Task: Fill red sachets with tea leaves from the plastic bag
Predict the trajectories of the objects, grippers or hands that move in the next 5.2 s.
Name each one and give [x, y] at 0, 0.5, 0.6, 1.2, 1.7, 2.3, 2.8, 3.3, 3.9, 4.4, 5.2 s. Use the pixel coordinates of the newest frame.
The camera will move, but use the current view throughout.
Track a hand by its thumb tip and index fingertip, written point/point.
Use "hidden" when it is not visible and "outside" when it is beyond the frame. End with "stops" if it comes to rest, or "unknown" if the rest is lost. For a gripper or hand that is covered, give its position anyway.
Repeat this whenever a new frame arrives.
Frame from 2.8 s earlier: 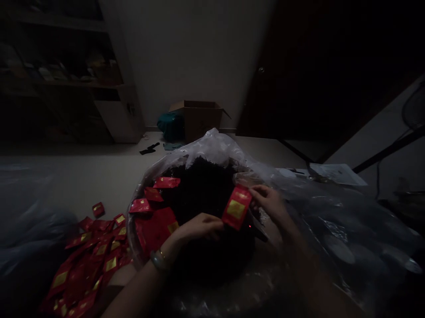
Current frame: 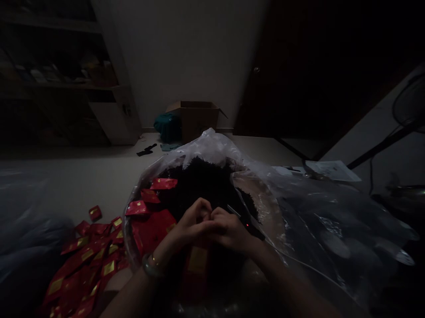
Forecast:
red sachet with gold label: [198, 256] [195, 258] [197, 244] [214, 214] [215, 214] [212, 213] [203, 207] [194, 201] [196, 201] [197, 202] [208, 210]
left hand: [217, 222]/[209, 215] [217, 218]/[219, 220] [209, 214]/[213, 210] [206, 223]/[211, 203] [207, 218]/[211, 201] [205, 219]/[211, 205] [201, 213]/[202, 200] [197, 207]/[194, 193] [197, 208]/[196, 194] [199, 210]/[197, 194] [205, 219]/[207, 202]
right hand: [205, 234]/[205, 236] [200, 250]/[194, 247] [204, 233]/[200, 238] [219, 200]/[209, 209] [223, 194]/[202, 208] [223, 194]/[202, 210] [237, 187]/[220, 194] [205, 252]/[194, 223] [205, 243]/[191, 234] [216, 231]/[207, 221] [221, 214]/[217, 199]

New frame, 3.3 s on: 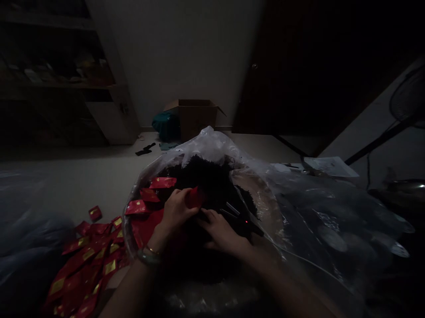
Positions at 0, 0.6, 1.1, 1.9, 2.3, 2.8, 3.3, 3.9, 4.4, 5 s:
red sachet with gold label: [193, 199] [195, 199] [196, 200] [207, 208] [209, 210] [207, 210] [209, 211] [205, 208] [206, 210] [215, 210]
left hand: [196, 205]/[193, 191] [197, 206]/[195, 192] [198, 207]/[196, 192] [205, 217]/[206, 200] [207, 219]/[206, 202] [207, 219]/[208, 202] [208, 222]/[209, 204] [209, 219]/[206, 203] [209, 223]/[207, 205] [207, 221]/[209, 205]
right hand: [205, 249]/[194, 220] [205, 240]/[191, 231] [216, 228]/[206, 218] [220, 211]/[215, 196] [223, 210]/[217, 207] [217, 210]/[214, 204] [222, 207]/[218, 207] [210, 219]/[205, 214] [213, 216]/[208, 220] [213, 206]/[214, 218]

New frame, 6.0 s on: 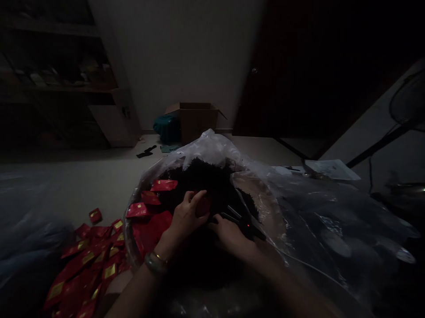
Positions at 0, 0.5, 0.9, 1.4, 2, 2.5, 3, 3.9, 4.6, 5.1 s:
red sachet with gold label: [203, 206] [208, 213] [211, 214] [206, 210] [212, 220] [213, 224] [211, 236] [214, 223] [213, 226] [212, 229]
left hand: [204, 212]/[203, 191] [209, 220]/[206, 204] [211, 222]/[209, 206] [210, 215]/[202, 199] [209, 222]/[212, 217] [206, 223]/[209, 224] [212, 215]/[208, 214] [221, 242]/[220, 228] [222, 220]/[220, 219] [225, 233]/[221, 221]
right hand: [218, 236]/[207, 229] [227, 207]/[222, 199] [224, 208]/[219, 193] [223, 207]/[219, 197] [223, 219]/[218, 223] [221, 223]/[217, 224] [219, 211]/[216, 210] [221, 210]/[223, 218] [221, 217]/[219, 219] [220, 208]/[219, 212]

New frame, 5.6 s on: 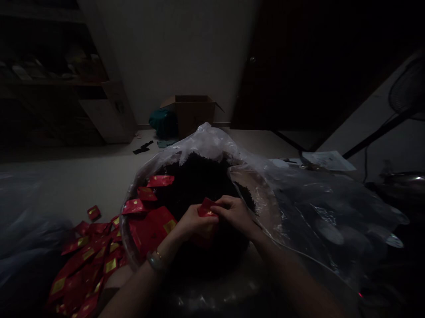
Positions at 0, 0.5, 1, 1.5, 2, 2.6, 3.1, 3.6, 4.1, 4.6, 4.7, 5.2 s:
red sachet with gold label: [207, 221] [202, 209] [205, 210] [206, 218] [207, 221] [207, 216] [208, 220] [208, 220] [205, 222] [214, 230] [214, 230] [211, 211]
black handheld heat sealer: hidden [235, 212] [236, 194] [220, 206] [211, 212] [221, 207] [223, 205] [221, 204] [240, 205] [242, 218] stops
left hand: [221, 221]/[216, 216] [215, 208]/[209, 203] [217, 214]/[211, 206] [221, 221]/[218, 214] [221, 226]/[220, 217] [218, 220]/[218, 213] [220, 221]/[217, 215] [220, 222]/[216, 215] [210, 202]/[208, 204] [213, 203]/[212, 215] [211, 201]/[209, 216] [206, 203]/[203, 201]
right hand: [210, 207]/[211, 210] [233, 224]/[232, 206] [231, 199]/[227, 186] [217, 212]/[210, 206] [219, 215]/[212, 207] [216, 211]/[210, 208] [218, 210]/[213, 203] [217, 210]/[212, 204] [237, 211]/[241, 208] [211, 206]/[215, 212] [214, 205]/[216, 210] [217, 201]/[216, 201]

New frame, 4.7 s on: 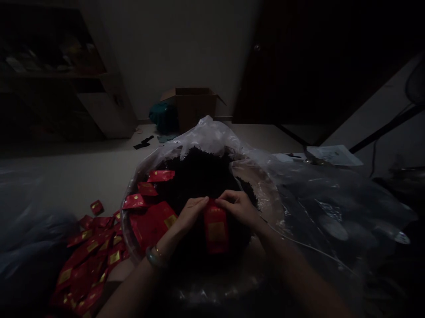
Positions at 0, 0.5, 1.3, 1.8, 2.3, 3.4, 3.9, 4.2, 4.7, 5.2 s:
red sachet with gold label: [216, 226] [213, 207] [212, 210] [231, 189] hidden hidden hidden hidden hidden hidden
red sachet with gold label: hidden hidden hidden [157, 221] [171, 224] [178, 231] [179, 231] [189, 197] [210, 214] [210, 213]
left hand: [213, 197]/[211, 212] [207, 198]/[204, 197] [209, 199]/[209, 200] [205, 202]/[209, 202] [169, 212]/[160, 206] [168, 209]/[169, 204] [169, 208]/[169, 204] [184, 186]/[176, 175] [213, 208]/[213, 209] [212, 203]/[215, 207]
right hand: [215, 200]/[217, 206] [219, 196]/[218, 197] [219, 199]/[217, 201] [241, 179]/[243, 180] [219, 208]/[212, 197] [193, 233]/[190, 228] [193, 234]/[195, 233] [199, 209]/[205, 211] [216, 197]/[207, 188] [216, 201]/[215, 208]

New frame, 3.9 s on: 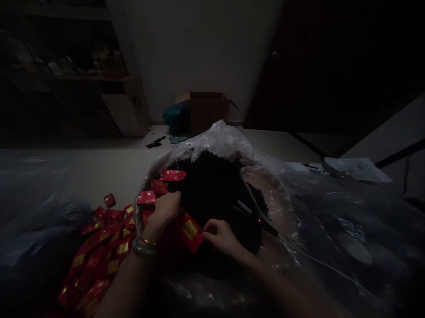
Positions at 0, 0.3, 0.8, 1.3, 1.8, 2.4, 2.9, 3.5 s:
red sachet with gold label: [189, 231] [201, 198] [221, 217] [221, 215] [219, 217] [217, 220] [225, 213] [234, 193]
left hand: [180, 207]/[179, 202] [196, 186]/[189, 175] [223, 211]/[223, 212] [223, 206]/[225, 211] [222, 202]/[224, 208] [222, 203]/[220, 210] [221, 205]/[222, 212] [200, 234]/[204, 239]
right hand: [201, 234]/[203, 234] [209, 211]/[215, 214] [227, 200]/[219, 190] [227, 204]/[226, 211] [227, 208]/[226, 213] [225, 211]/[226, 224] [216, 219]/[227, 233] [243, 189]/[240, 194]

